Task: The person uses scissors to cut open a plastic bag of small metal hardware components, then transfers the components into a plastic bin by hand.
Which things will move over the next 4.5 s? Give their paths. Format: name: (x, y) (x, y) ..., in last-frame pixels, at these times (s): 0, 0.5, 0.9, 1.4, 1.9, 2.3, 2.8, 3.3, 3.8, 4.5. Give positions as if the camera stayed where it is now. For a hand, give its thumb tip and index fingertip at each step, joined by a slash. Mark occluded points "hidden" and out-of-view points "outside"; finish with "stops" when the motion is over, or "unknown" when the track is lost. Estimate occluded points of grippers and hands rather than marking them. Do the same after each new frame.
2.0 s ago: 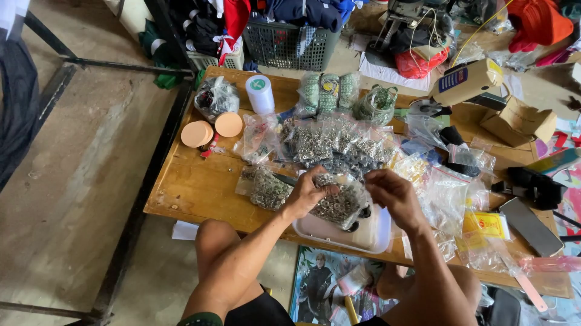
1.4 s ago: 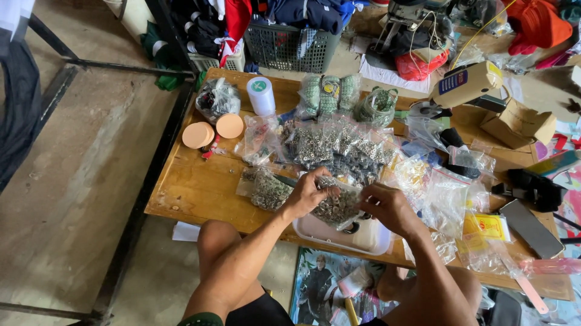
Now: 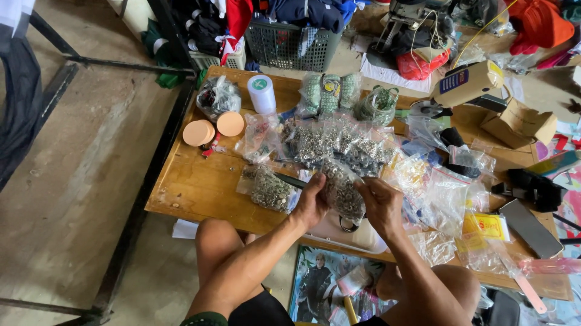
clear plastic bag of metal eyelets: (343, 192) (339, 188) (334, 194) (327, 184) (327, 188) (318, 185) (308, 175) (312, 180) (321, 187) (325, 192)
large black scissors: (298, 184) (298, 184) (298, 184) (298, 184) (345, 215) (356, 183) (368, 209) (358, 206) (360, 203) (360, 198)
left hand: (324, 169)/(327, 176) (317, 178)/(336, 175) (312, 185)/(330, 181) (301, 178)/(315, 173) (300, 181)/(313, 176) (289, 183)/(303, 177) (284, 178)/(301, 167) (290, 181)/(305, 172) (301, 180)/(309, 175) (310, 182)/(312, 178)
right hand: (354, 182)/(356, 191) (355, 186)/(355, 185) (347, 183)/(345, 184) (350, 219)/(354, 213) (348, 222)/(350, 216) (367, 213)/(374, 205) (385, 236)/(392, 236) (373, 237)/(384, 226) (363, 236)/(380, 222) (367, 229)/(383, 224)

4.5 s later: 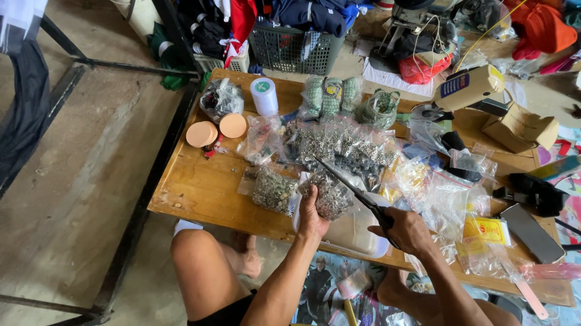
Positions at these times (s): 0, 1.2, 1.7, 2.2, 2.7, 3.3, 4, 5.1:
clear plastic bag of metal eyelets: (329, 193) (338, 189) (344, 192) (341, 191) (334, 188) (331, 189) (334, 190) (350, 211)
large black scissors: (363, 198) (292, 179) (260, 175) (260, 178) (257, 185) stops
left hand: (314, 183)/(316, 179) (311, 186)/(321, 187) (325, 178)/(334, 181) (321, 176)/(330, 178) (311, 174)/(323, 175) (307, 171)/(320, 170) (320, 168)/(328, 172) (345, 184)/(346, 194)
right hand: (370, 231)/(386, 227) (291, 190)/(288, 196) (242, 191)/(244, 199) (232, 211)/(232, 209) (372, 204)/(374, 203) (354, 182)/(353, 177) (370, 246)/(368, 221) (358, 197)/(355, 200)

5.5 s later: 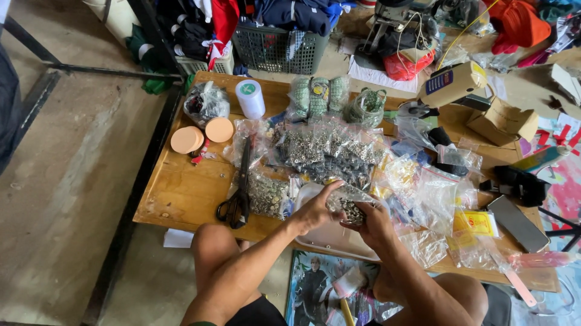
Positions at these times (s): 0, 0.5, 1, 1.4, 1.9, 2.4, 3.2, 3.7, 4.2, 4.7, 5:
clear plastic bag of metal eyelets: (350, 205) (349, 204) (348, 205) (338, 194) (348, 202) (342, 200) (353, 201) (352, 201) (354, 199) stops
left hand: (351, 216)/(343, 180) (345, 211)/(345, 185) (344, 217)/(346, 191) (328, 206)/(334, 183) (339, 222)/(332, 191) (331, 215)/(329, 204) (322, 208)/(325, 201) (329, 215)/(330, 197) (329, 204)/(332, 198) (335, 198)/(335, 194) (327, 195)/(331, 193)
right hand: (357, 202)/(360, 197) (401, 194)/(372, 194) (346, 216)/(350, 194) (337, 201)/(343, 183) (354, 207)/(361, 187) (353, 211)/(356, 189) (366, 209)/(370, 186) (362, 209)/(366, 186) (363, 206)/(366, 187) (367, 201)/(367, 185) (376, 199)/(370, 185)

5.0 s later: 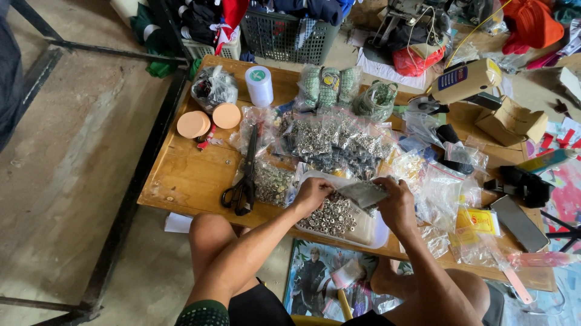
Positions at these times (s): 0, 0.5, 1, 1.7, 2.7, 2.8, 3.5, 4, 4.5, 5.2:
clear plastic bag of metal eyelets: (361, 193) (355, 192) (353, 192) (355, 189) (347, 193) (346, 193) (349, 188) (347, 196) (349, 198) (344, 199)
left hand: (331, 187)/(335, 185) (344, 196)/(344, 185) (338, 192)/(341, 187) (339, 187)/(343, 186) (340, 184)/(342, 190) (338, 185)/(337, 193) (337, 192)/(340, 195) (344, 192)/(331, 168) (335, 191)/(339, 174) (336, 180)/(336, 178)
right hand: (380, 194)/(375, 179) (367, 196)/(366, 174) (368, 197)/(364, 173) (368, 195)/(365, 170) (359, 191)/(361, 181) (359, 191)/(361, 181) (360, 181)/(367, 172) (365, 194)/(369, 171) (364, 203)/(370, 166) (356, 193)/(355, 192)

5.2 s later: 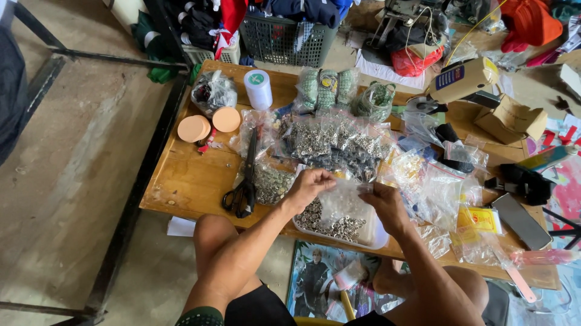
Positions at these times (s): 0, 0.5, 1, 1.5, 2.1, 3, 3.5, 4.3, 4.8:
clear plastic bag of metal eyelets: (345, 201) (353, 198) (350, 177) (341, 182) (345, 196) (347, 175) (337, 177) (346, 171) (339, 167)
left hand: (336, 182)/(337, 180) (344, 193)/(334, 191) (329, 181)/(326, 190) (318, 167)/(318, 173) (333, 187)/(328, 195) (333, 176)/(332, 181) (314, 164)/(320, 174) (328, 165)/(301, 142) (327, 177)/(328, 177)
right hand: (357, 194)/(356, 194) (374, 175)/(371, 176) (354, 197)/(369, 173) (352, 203)/(355, 176) (359, 187)/(361, 182) (351, 181)/(380, 165) (351, 200)/(354, 199) (371, 186)/(369, 190) (418, 190)/(434, 186)

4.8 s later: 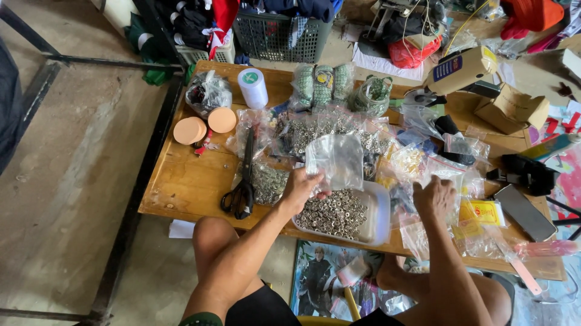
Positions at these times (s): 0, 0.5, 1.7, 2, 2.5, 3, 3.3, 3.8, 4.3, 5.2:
clear plastic bag of metal eyelets: (335, 163) (342, 174) (329, 173) (329, 174) (330, 175) (331, 175) (335, 178) (317, 168) (216, 160) (209, 171)
clear zip bag with red strip: (443, 183) (432, 149) (335, 176) (335, 178) (335, 179) (336, 181) (339, 182) (319, 171) (217, 161) (210, 172)
small clear plastic bag: (406, 167) (406, 167) (406, 167) (403, 168) (416, 151) (417, 147) (339, 169) (318, 162) (211, 158) (207, 169)
left hand: (324, 173)/(325, 174) (326, 184)/(328, 181) (316, 183)/(318, 183) (316, 184)/(318, 184) (315, 185)/(318, 184) (317, 186)/(318, 184) (322, 182)/(328, 179) (309, 173)/(308, 165) (213, 160)/(199, 166) (316, 227)/(320, 224)
right hand: (417, 183)/(433, 178) (424, 169)/(420, 174) (405, 179)/(402, 180) (386, 179)/(400, 172) (416, 159)/(418, 158) (420, 153)/(421, 152) (351, 196)/(342, 200) (354, 186)/(341, 186) (358, 182)/(351, 179) (330, 234)/(324, 201)

